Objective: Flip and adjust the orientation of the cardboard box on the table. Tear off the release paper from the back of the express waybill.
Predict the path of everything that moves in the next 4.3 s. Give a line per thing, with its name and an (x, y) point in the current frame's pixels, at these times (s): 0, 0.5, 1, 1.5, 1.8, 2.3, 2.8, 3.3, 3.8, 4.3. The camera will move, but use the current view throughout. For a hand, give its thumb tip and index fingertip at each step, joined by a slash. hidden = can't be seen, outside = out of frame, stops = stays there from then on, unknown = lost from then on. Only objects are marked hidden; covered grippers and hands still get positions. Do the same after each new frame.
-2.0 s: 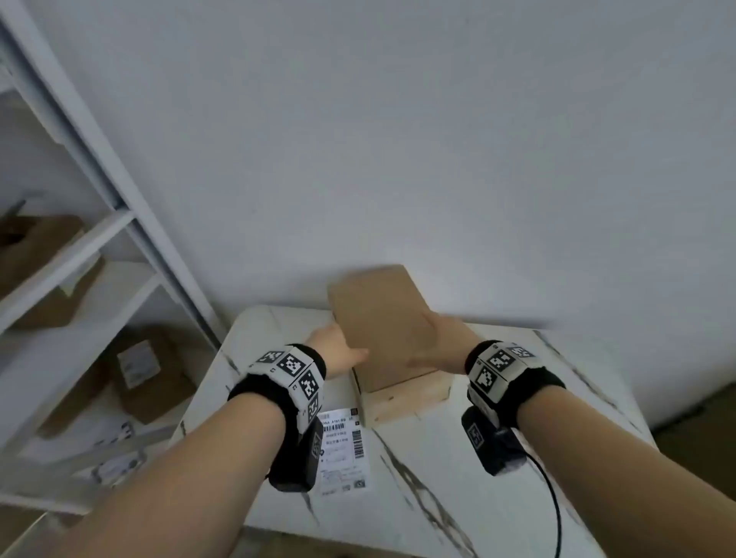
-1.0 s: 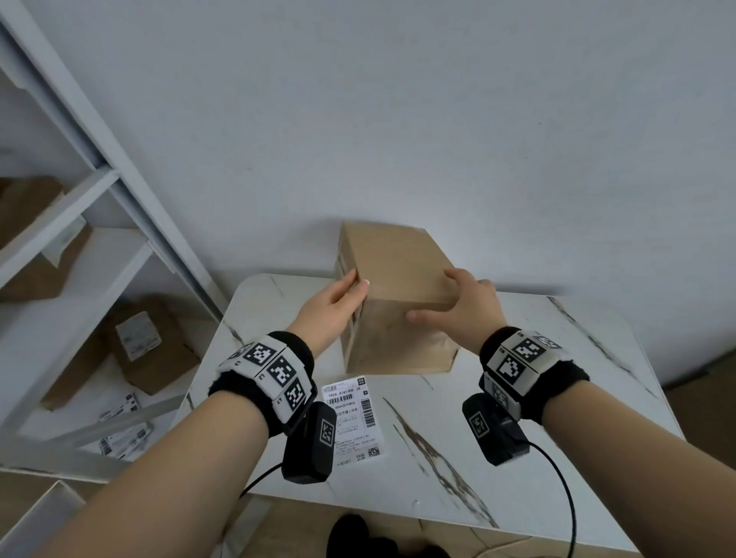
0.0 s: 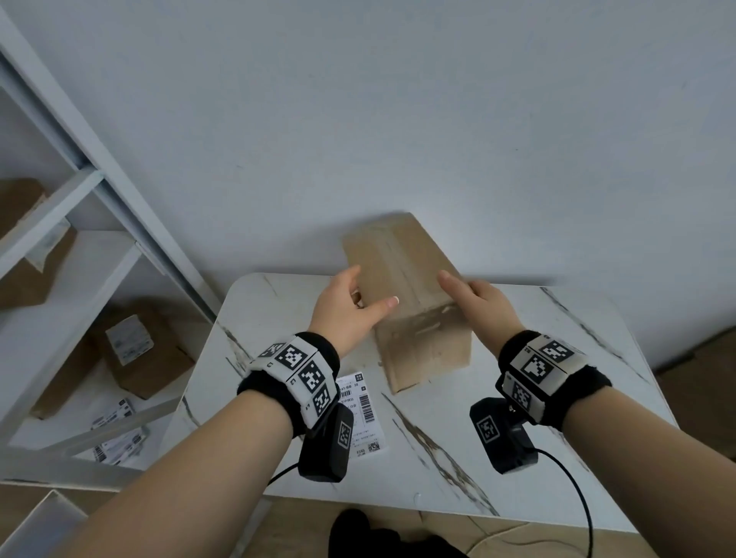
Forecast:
brown cardboard box: (408, 297) (432, 300) (446, 303) (426, 314) (425, 314) (425, 306) stops
printed express waybill: (361, 414) (361, 414) (361, 414) (361, 414) (361, 414) (361, 414) (336, 407) (335, 405) (320, 384) (298, 314)
left hand: (394, 299)/(362, 266) (400, 337)/(412, 294) (403, 332)/(379, 324) (395, 344)/(379, 321) (392, 343)/(377, 318) (312, 385)/(302, 371) (311, 391)/(320, 389) (325, 379)/(324, 388) (302, 351)/(311, 359) (294, 312)/(295, 316)
right hand: (436, 276)/(442, 303) (432, 311)/(472, 305) (482, 313)/(492, 333) (466, 339)/(461, 326) (465, 336)/(470, 322) (347, 376)/(337, 373) (349, 440)/(344, 407) (345, 429)/(338, 402) (322, 366)/(317, 361) (304, 315)/(299, 316)

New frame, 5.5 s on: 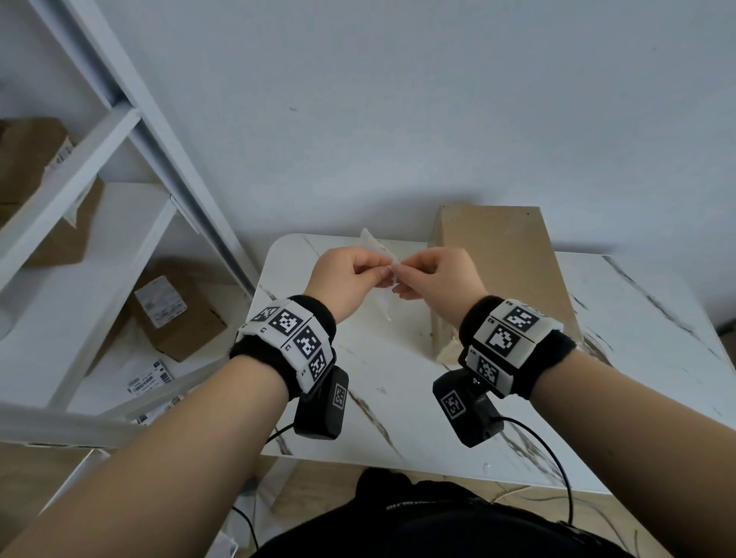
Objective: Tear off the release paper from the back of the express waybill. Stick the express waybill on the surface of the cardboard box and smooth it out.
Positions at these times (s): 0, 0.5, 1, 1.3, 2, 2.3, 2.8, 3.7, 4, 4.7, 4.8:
printed express waybill: (381, 262) (397, 264) (411, 251) (412, 248) (421, 247) (418, 256) (412, 244) (467, 218) (494, 217) (490, 260) (489, 261)
white release paper: hidden (388, 261) (372, 260) (351, 275) (336, 307) (352, 282) stops
left hand: (384, 267)/(391, 260) (387, 257)/(392, 263) (346, 272)/(349, 271) (317, 293)/(324, 286) (319, 326)/(317, 318) (349, 303)/(343, 293) (400, 262)/(392, 256) (451, 199)/(447, 199) (483, 201)/(477, 199) (496, 280)/(488, 243) (498, 286)/(486, 243)
right hand: (395, 265)/(391, 276) (415, 262)/(408, 271) (439, 256)/(430, 256) (448, 250)/(439, 247) (444, 255)/(435, 251) (433, 260)/(425, 257) (424, 250)/(415, 251) (499, 198)/(497, 200) (533, 223)/(525, 207) (534, 272)/(524, 249) (532, 273)/(523, 250)

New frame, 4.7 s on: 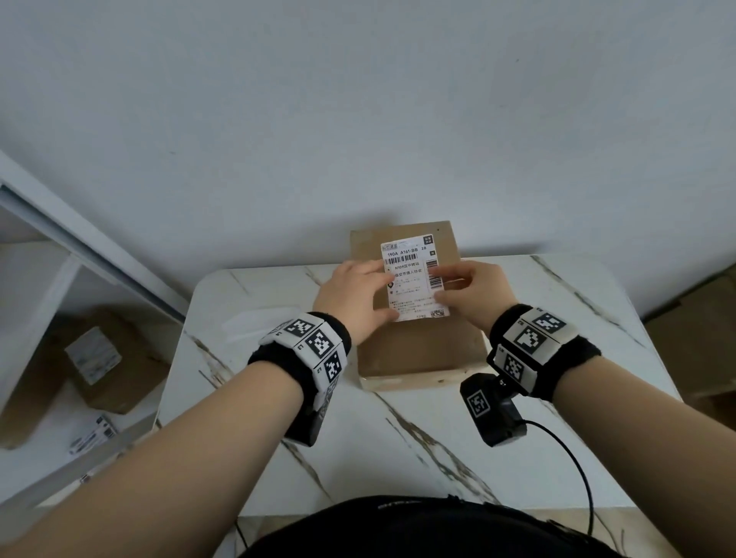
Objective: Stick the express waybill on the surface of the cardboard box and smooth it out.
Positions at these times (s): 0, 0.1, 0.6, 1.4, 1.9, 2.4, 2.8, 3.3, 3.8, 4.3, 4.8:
left hand: (400, 308)/(393, 268) (403, 314)/(393, 268) (404, 319)/(389, 268) (396, 307)/(389, 275) (396, 312)/(389, 275) (396, 313)/(389, 276) (396, 314)/(389, 276) (396, 314)/(391, 279) (396, 315)/(394, 286) stops
right hand: (439, 295)/(430, 270) (437, 295)/(429, 271) (437, 293)/(430, 270) (436, 292)/(430, 268) (437, 292)/(429, 269) (427, 297)/(427, 274) (424, 298)/(430, 271) (427, 291)/(427, 266) (432, 291)/(429, 270) (429, 289)/(412, 282) (423, 300)/(416, 278)

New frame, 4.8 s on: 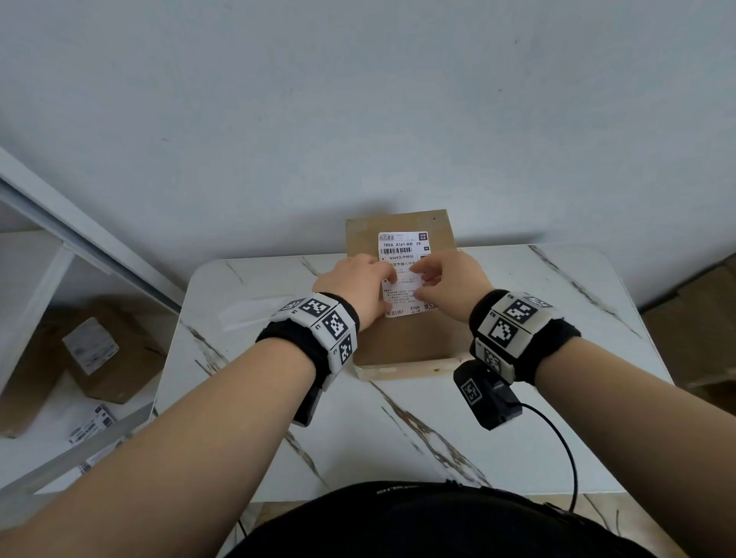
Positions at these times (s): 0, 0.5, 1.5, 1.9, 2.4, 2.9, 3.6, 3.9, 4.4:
left hand: (392, 303)/(392, 280) (395, 312)/(393, 281) (392, 331)/(398, 296) (398, 314)/(392, 282) (393, 322)/(388, 264) (394, 319)/(381, 233) (396, 316)/(375, 237) (393, 310)/(375, 240) (392, 311)/(389, 267)
right hand: (419, 289)/(412, 267) (406, 313)/(406, 276) (441, 302)/(412, 280) (423, 299)/(404, 270) (407, 312)/(387, 250) (412, 314)/(393, 234) (407, 309)/(401, 242) (417, 299)/(398, 259) (393, 308)/(396, 258)

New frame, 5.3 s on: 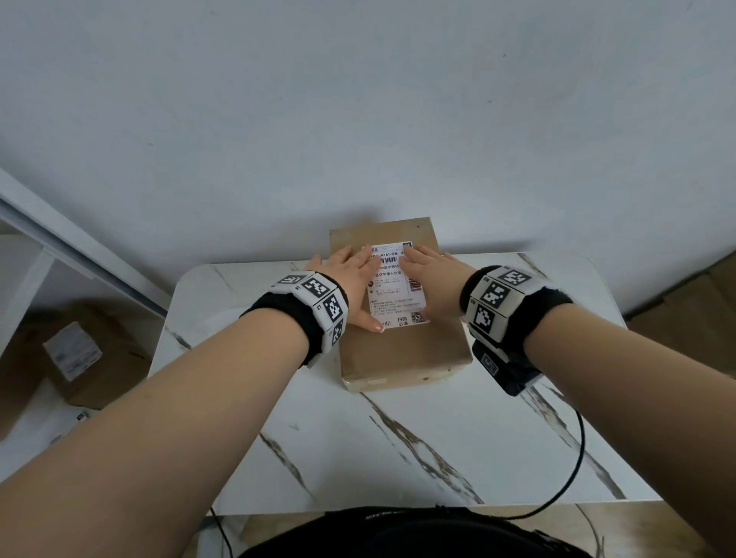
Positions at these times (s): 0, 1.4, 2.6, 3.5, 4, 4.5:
brown cardboard box: (397, 304) (397, 304) (400, 273) (389, 239) stops
printed express waybill: (396, 285) (390, 285) (403, 267) (392, 276) (392, 272) (392, 280)
left hand: (384, 327)/(378, 252) (387, 329)/(372, 306) (375, 299)/(340, 274) (364, 290)/(329, 266) (354, 286)/(334, 266) (350, 294)/(338, 275)
right hand: (416, 307)/(399, 253) (416, 318)/(394, 282) (422, 308)/(461, 255) (437, 283)/(449, 262) (444, 274)/(448, 261) (442, 276)/(445, 273)

